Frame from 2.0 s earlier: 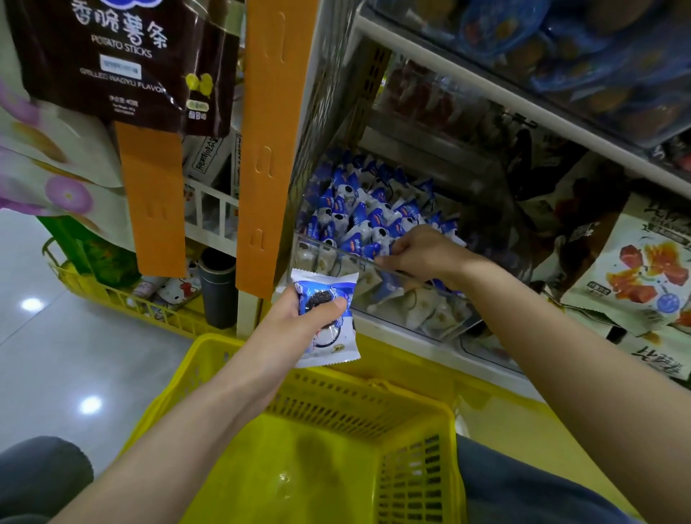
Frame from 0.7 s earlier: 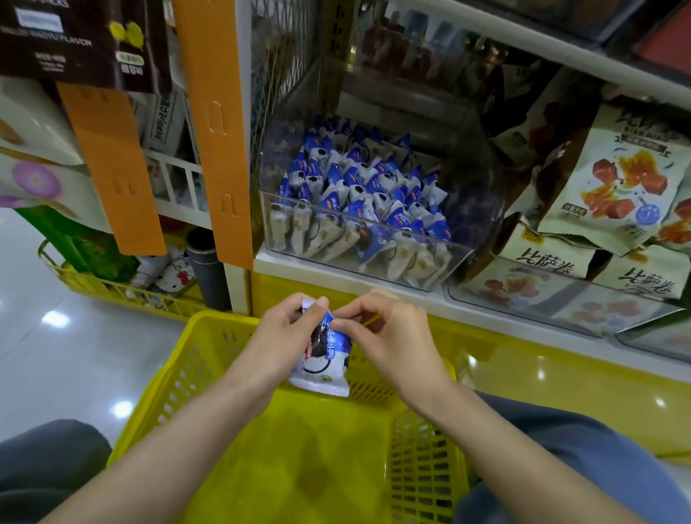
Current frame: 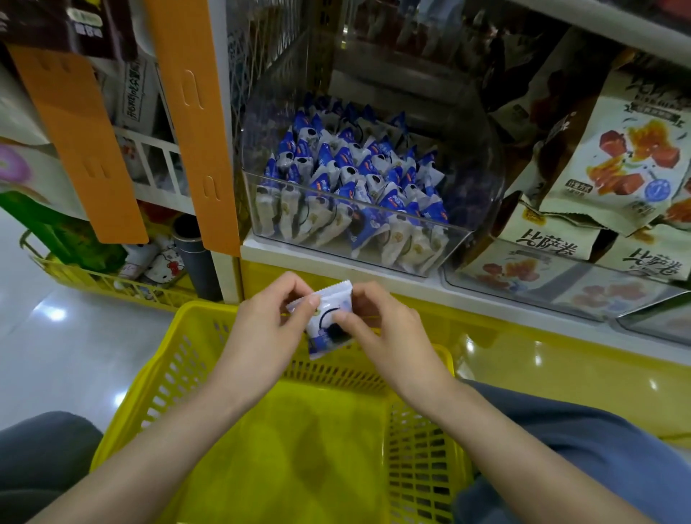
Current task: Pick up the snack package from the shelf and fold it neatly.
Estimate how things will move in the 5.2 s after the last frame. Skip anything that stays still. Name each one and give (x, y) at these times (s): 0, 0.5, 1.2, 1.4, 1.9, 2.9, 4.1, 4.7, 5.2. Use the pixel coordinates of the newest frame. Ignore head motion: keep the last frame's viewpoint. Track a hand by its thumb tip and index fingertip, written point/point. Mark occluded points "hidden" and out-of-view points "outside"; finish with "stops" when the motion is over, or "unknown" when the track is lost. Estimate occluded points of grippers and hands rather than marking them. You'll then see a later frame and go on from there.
blue and white Oreo packet: (325, 319) (329, 297) (337, 293) (327, 305) (323, 309) (345, 375) (337, 270) (332, 269) (315, 256)
blue and white Oreo packet: hidden hidden hidden hidden hidden hidden hidden (401, 227) (408, 147)
left hand: (320, 292)/(315, 308) (304, 274)/(318, 303) (332, 300)/(331, 280) (333, 291)/(325, 280) (312, 283)/(313, 279) (337, 354)/(348, 329) (342, 270)/(340, 252) (334, 264)/(333, 246) (312, 245)/(319, 238)
right hand: (329, 313)/(331, 296) (338, 298)/(344, 294) (324, 302)/(327, 282) (323, 307)/(313, 289) (335, 308)/(324, 297) (337, 361)/(342, 363) (408, 163)/(397, 153) (386, 199)/(396, 206) (431, 114)/(430, 116)

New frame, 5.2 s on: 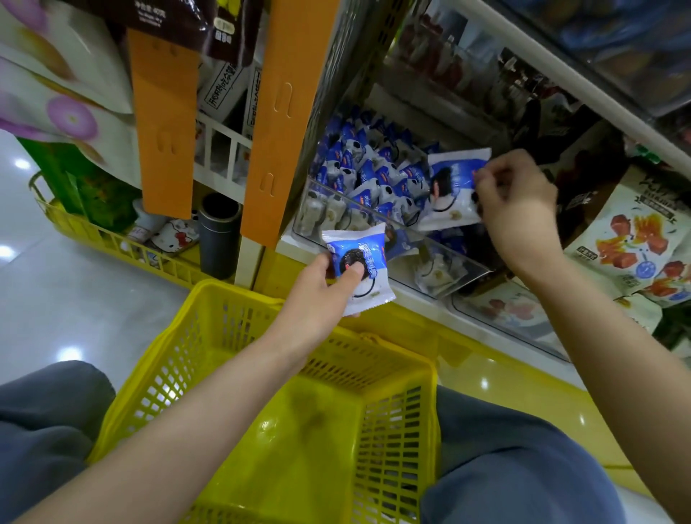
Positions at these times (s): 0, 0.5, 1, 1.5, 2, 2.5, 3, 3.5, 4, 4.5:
blue and white Oreo packet: (360, 268) (379, 247) (445, 201) (429, 242) (420, 252) hidden hidden hidden hidden hidden
blue and white Oreo packet: (456, 189) (367, 302) (361, 292) (359, 289) (354, 292) (367, 303) (359, 325) (369, 311) (371, 314) (372, 300)
left hand: (360, 258)/(365, 252) (393, 289)/(401, 264) (384, 278)/(390, 264) (382, 272)/(378, 253) (375, 275)/(371, 256) (375, 300)/(373, 273) (365, 283)/(363, 301) (362, 283)/(368, 292) (369, 286)/(379, 294) (378, 306)/(368, 273)
right hand: (482, 166)/(481, 168) (410, 249)/(405, 233) (454, 188)/(448, 208) (423, 222)/(438, 237) (406, 231)/(425, 236) (375, 275)/(371, 263) (369, 302)/(368, 300) (366, 333)/(368, 300) (376, 326)/(370, 298) (391, 301)/(378, 292)

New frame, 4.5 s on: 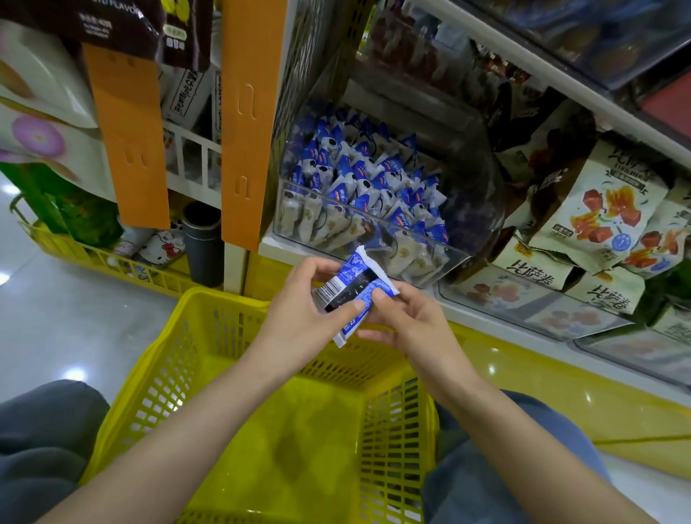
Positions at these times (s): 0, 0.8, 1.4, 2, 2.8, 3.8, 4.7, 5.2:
blue and white Oreo packet: (354, 294) (355, 292) (351, 303) (355, 322) (352, 312) (341, 262) (353, 224) (437, 169)
blue and white Oreo packet: hidden hidden hidden hidden hidden (411, 244) (348, 271) (343, 266)
left hand: (359, 299)/(348, 267) (353, 306)/(357, 274) (340, 297)/(343, 269) (347, 306)/(362, 282) (345, 287)/(347, 290) (348, 273)/(343, 244) (366, 281)/(358, 250) (357, 267)/(361, 247)
right hand: (372, 293)/(360, 285) (360, 286)/(351, 279) (360, 306)/(359, 291) (364, 309)/(352, 300) (353, 315)/(349, 291) (410, 217)/(413, 223) (380, 221)/(374, 212) (443, 156)/(444, 161)

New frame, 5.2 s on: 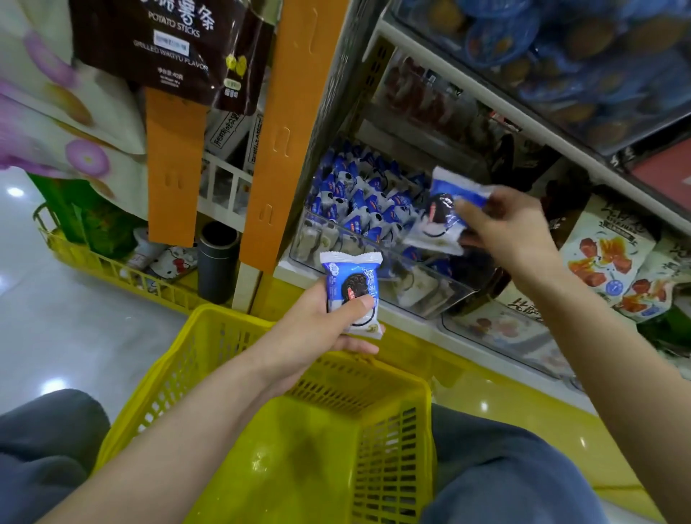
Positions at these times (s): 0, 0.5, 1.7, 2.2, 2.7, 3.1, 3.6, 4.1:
blue and white Oreo packet: (448, 211) (423, 273) hidden hidden hidden hidden hidden hidden
left hand: (374, 296)/(377, 278) (377, 297)/(375, 272) (369, 290)/(370, 267) (369, 289)/(370, 264) (370, 291)/(370, 266) (373, 292)/(372, 267) (366, 285)/(360, 260) (338, 263)/(343, 249)
right hand: (454, 200)/(455, 204) (424, 257)/(443, 259) (386, 246)/(389, 250) (386, 216)/(396, 210) (419, 260)/(420, 252) (422, 258)/(448, 266) (413, 256)/(425, 265) (424, 219)/(426, 207)

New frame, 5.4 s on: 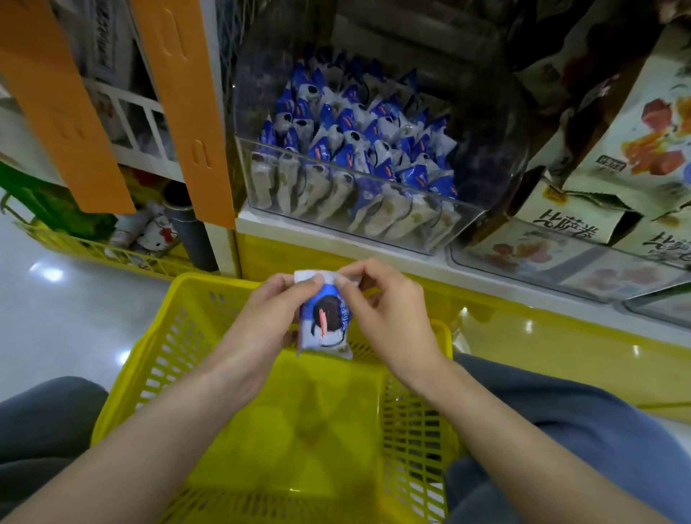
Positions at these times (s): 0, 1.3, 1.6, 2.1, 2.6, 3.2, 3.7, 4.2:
blue and white Oreo packet: (325, 313) (343, 334) (344, 300) (344, 305) (345, 316) (336, 322) (343, 303) (365, 259)
left hand: (324, 278)/(322, 285) (336, 299)/(335, 306) (312, 273)/(338, 301) (336, 308)/(335, 278) (347, 315)/(348, 292) (322, 296)/(329, 304) (350, 305)/(353, 285) (365, 259)/(364, 243)
right hand: (338, 275)/(334, 280) (353, 308)/(356, 308) (358, 305)/(359, 305) (357, 299)/(345, 299) (343, 306)/(355, 316) (326, 316)/(332, 288) (317, 338)/(344, 285) (405, 223)/(402, 209)

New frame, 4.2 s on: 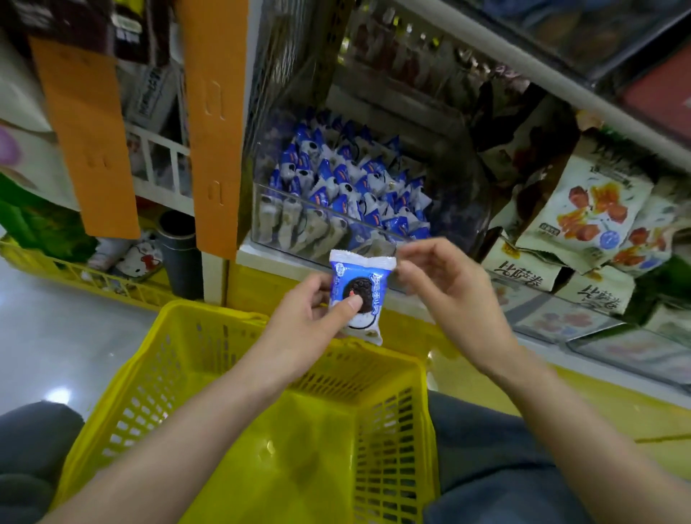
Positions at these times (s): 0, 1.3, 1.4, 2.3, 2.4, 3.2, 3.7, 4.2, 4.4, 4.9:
blue and white Oreo packet: (360, 294) (308, 239) (304, 244) (386, 227) (426, 189) (418, 244) (428, 232) (427, 231) (422, 233) (423, 243)
blue and white Oreo packet: hidden (430, 196) (409, 199) (337, 283) (323, 282) (319, 281) (319, 283) (321, 286) (323, 285) (336, 203)
left hand: (359, 294)/(359, 280) (313, 234)/(304, 227) (306, 239)/(299, 234) (363, 279)/(361, 264) (344, 270)/(341, 263) (334, 266)/(327, 253) (334, 268)/(326, 258) (334, 272)/(327, 261) (336, 275)/(329, 263) (354, 189)/(350, 181)
right hand: (395, 265)/(393, 254) (445, 164)/(430, 157) (436, 168)/(417, 159) (394, 212)/(394, 223) (434, 172)/(434, 173) (390, 226)/(401, 230) (406, 211)/(406, 221) (394, 229)/(402, 217) (385, 230)/(393, 221) (404, 245)/(395, 222)

